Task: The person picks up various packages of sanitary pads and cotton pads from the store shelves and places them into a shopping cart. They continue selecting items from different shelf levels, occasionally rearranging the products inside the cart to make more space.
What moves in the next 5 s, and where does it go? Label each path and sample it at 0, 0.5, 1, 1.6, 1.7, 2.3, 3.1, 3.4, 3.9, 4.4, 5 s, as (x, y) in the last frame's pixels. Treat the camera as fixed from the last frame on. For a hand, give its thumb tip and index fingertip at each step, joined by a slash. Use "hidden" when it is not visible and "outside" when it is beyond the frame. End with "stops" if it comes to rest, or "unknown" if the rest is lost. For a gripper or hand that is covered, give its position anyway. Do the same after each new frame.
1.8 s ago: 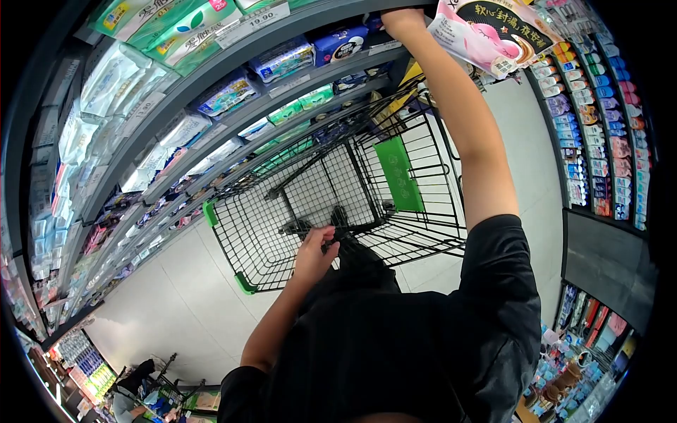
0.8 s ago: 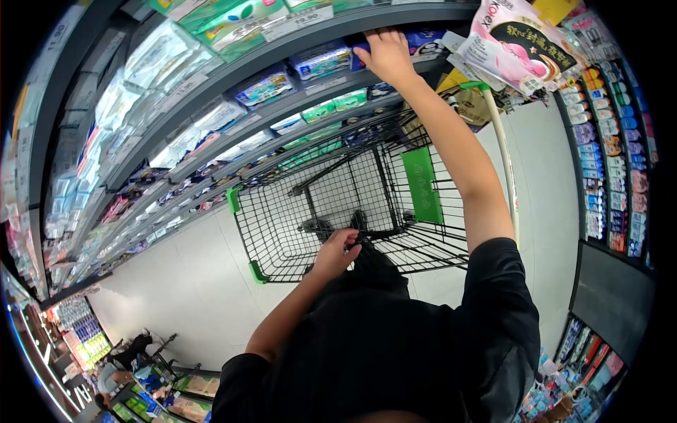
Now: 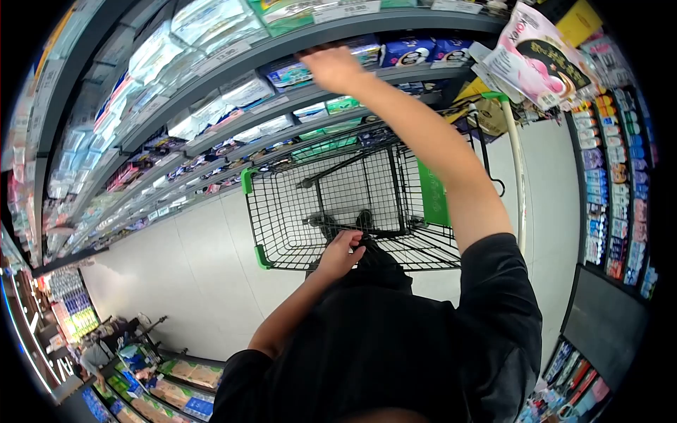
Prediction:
wire shopping cart with green trim: (365, 192) (365, 192) (365, 192) (365, 192) (365, 192) (356, 209) (372, 202) (379, 198) (380, 194) (387, 197) (389, 206)
left hand: (363, 249)/(360, 234) (345, 257)/(341, 243) (319, 280)/(318, 271) (305, 282)/(305, 277) (301, 285)/(300, 281) (302, 291)/(298, 280) (329, 281)/(327, 271) (334, 274)/(332, 263) (342, 272)/(339, 261) (354, 278)/(347, 252) (364, 252)/(354, 242)
right hand: (319, 69)/(306, 62) (356, 222)/(353, 203) (368, 279)/(372, 273) (370, 287)/(373, 279) (372, 292)/(377, 280) (443, 256)/(453, 242) (506, 241)/(507, 226) (509, 239)/(513, 223) (508, 227)/(516, 213) (545, 41)/(558, 23) unknown

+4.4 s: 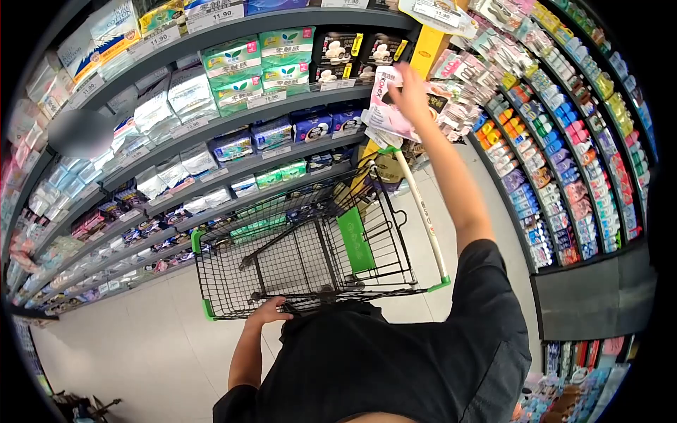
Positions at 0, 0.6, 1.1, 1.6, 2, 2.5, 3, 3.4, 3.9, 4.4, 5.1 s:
black pad pack with yellow label: (383, 49) (374, 48) (376, 49) (375, 47) (372, 49) (381, 53) (357, 87) (311, 183) (323, 260) stops
black pad pack with yellow label: (337, 48) (337, 48) (337, 48) (337, 48) (337, 48) (337, 48) (337, 48) (337, 48) (335, 45) (342, 52) (347, 60)
left hand: (292, 319)/(283, 300) (296, 294)/(287, 290) (302, 291)/(292, 287) (307, 280)/(299, 274) (320, 264)/(312, 255) (326, 265)/(317, 255) (305, 286)/(298, 280) (306, 281)/(298, 274) (308, 281)/(300, 275) (309, 284)/(301, 276) (314, 282)/(307, 273)
right hand: (390, 85)/(398, 67) (365, 45)/(387, 31) (374, 56)/(390, 34) (383, 64)/(389, 32) (382, 63)/(386, 30) (383, 76)/(389, 35) (369, 118)/(402, 79) (333, 178)/(320, 138) (321, 49)/(351, 30) (345, 59)/(370, 38) (349, 71)/(380, 51)

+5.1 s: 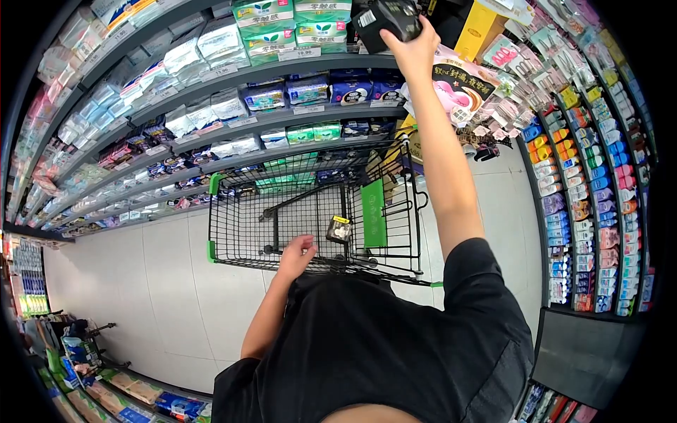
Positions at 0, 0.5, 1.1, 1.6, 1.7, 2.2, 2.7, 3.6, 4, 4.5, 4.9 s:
black pad pack with yellow label: (386, 23) (342, 170) (344, 182) (328, 189) stops
green pad pack with leaf logo: (323, 7) (323, 7) (323, 7) (323, 7) (323, 7) (330, 6) (336, 14) (347, 205) (327, 235) (319, 209) (319, 209)
green pad pack with leaf logo: (263, 12) (263, 12) (263, 12) (263, 12) (263, 12) (263, 13) (271, 16) (279, 220) (276, 245) (289, 236) (282, 233)
left hand: (315, 247)/(310, 236) (320, 241)/(316, 229) (307, 246)/(304, 236) (260, 168)/(258, 155) (247, 121)/(243, 107) (251, 17)/(238, 9) (267, 24)/(242, 10) (273, 218)/(263, 205) (271, 243)/(260, 231) (282, 236)/(269, 219) (273, 210)/(264, 198)
right hand: (385, 33)/(422, 19) (349, 172)/(370, 158) (339, 181)/(364, 170) (344, 68)/(364, 54) (340, 30)/(364, 15) (323, 7)/(348, 7) (324, 20)/outside (349, 216)/(365, 193) (328, 235)/(340, 220) (319, 243)/(325, 232) (321, 227)/(323, 227)

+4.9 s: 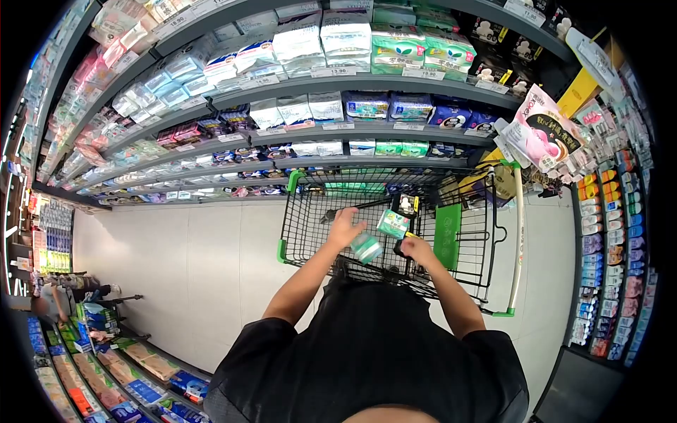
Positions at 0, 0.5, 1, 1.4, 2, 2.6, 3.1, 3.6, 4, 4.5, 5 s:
white pad pack with pink and blue stripe: (346, 32) (349, 33) (352, 29) (390, 235) (390, 258) (397, 251) (391, 224) (387, 237) stops
white pad pack with pink and blue stripe: (297, 41) (297, 41) (297, 41) (297, 41) (299, 37) (350, 213) (360, 229) (351, 233) stops
white pad pack with blue and red wave: (222, 68) (222, 68) (222, 68) (222, 68) (222, 68) (222, 68) (222, 68) (220, 69) (197, 87) (284, 239) (286, 239)
white pad pack with blue and red wave: (256, 57) (256, 57) (256, 57) (256, 57) (256, 57) (256, 57) (256, 57) (256, 57) (256, 57) (251, 56) (301, 180)
left hand: (364, 225)/(355, 210) (356, 225)/(352, 215) (351, 208)/(350, 201) (299, 63)/(309, 67) (298, 48)/(300, 52) (333, 220)/(331, 223) (338, 226)/(339, 228) (223, 77)/(232, 81) (196, 100)/(196, 106) (283, 242)/(284, 245) (286, 243)/(286, 248)
right hand: (403, 246)/(403, 246) (362, 44)/(376, 45) (376, 40)/(381, 49) (398, 238)/(402, 238) (402, 257)/(405, 258) (406, 250)/(408, 250) (402, 244)/(405, 245) (369, 235)/(371, 234) (312, 159)/(310, 165) (253, 59)/(248, 73) (324, 186)/(325, 198)

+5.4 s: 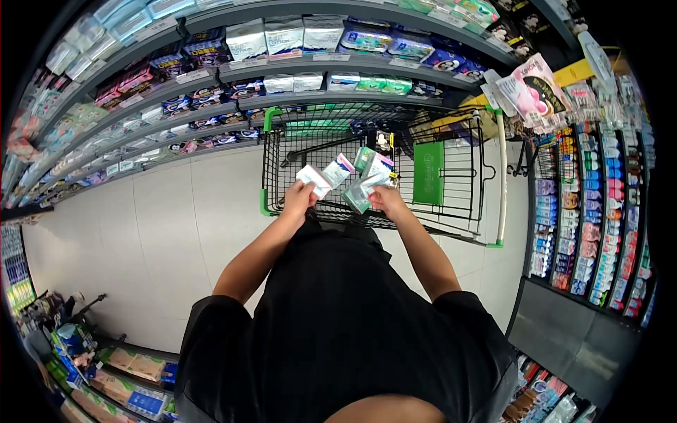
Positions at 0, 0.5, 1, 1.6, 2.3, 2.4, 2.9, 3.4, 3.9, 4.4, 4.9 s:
wire shopping cart with green trim: (376, 169) (376, 169) (372, 168) (362, 180) (321, 195) (315, 194) (288, 182) (275, 173) stops
white pad pack with blue and red wave: (314, 181) (276, 149) stops
white pad pack with blue and red wave: (372, 184) (295, 149) stops
light blue pad pack: outside outside outside outside outside outside outside outside outside outside (243, 190)
left hand: (313, 182)/(314, 187) (329, 204)/(325, 203) (327, 225)/(324, 220) (310, 244)/(303, 238) (263, 264)/(256, 259) (255, 262)/(248, 257) (221, 254)/(217, 250) (209, 244)/(205, 238) (210, 240)/(209, 234) (197, 213)/(200, 212) (96, 42)/(94, 36)
right hand: (374, 186)/(370, 190) (367, 204)/(369, 206) (396, 233)/(402, 222) (397, 248)/(403, 241) (354, 268)/(361, 260) (347, 265)/(354, 259) (314, 261)/(322, 253) (259, 208)/(265, 199) outside outside (251, 190)/(260, 191)

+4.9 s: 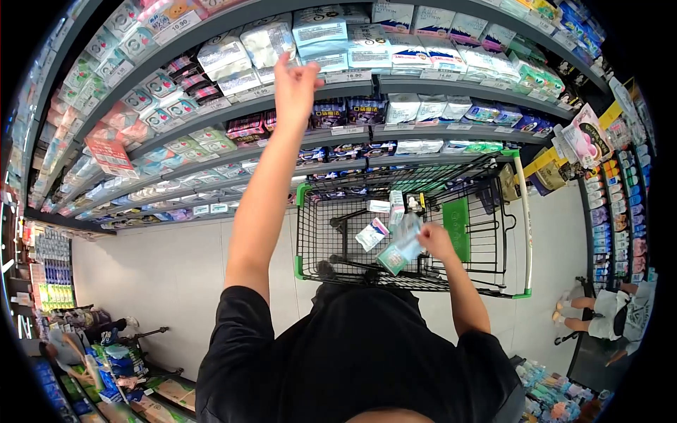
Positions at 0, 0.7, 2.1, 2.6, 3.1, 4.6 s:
light blue pad pack: (408, 237) (406, 253) (407, 235) (409, 237) (413, 246) (415, 254)
light blue pad pack: (319, 29) (334, 40) (381, 238) (385, 237) (385, 237) hidden
white and grey pad pack: (269, 41) (269, 41) (269, 41) (269, 41) (271, 43) (382, 239)
left hand: (314, 63)/(289, 55) (328, 41)/(323, 40) (360, 251)/(356, 247) (292, 80)/(275, 71) (271, 60)/(280, 61) (322, 158)/(323, 155)
right hand: (417, 237)/(425, 238) (417, 254)/(419, 256) (417, 241)/(418, 243) (406, 247)/(413, 237) (407, 252)/(412, 244) (411, 235)/(410, 232)

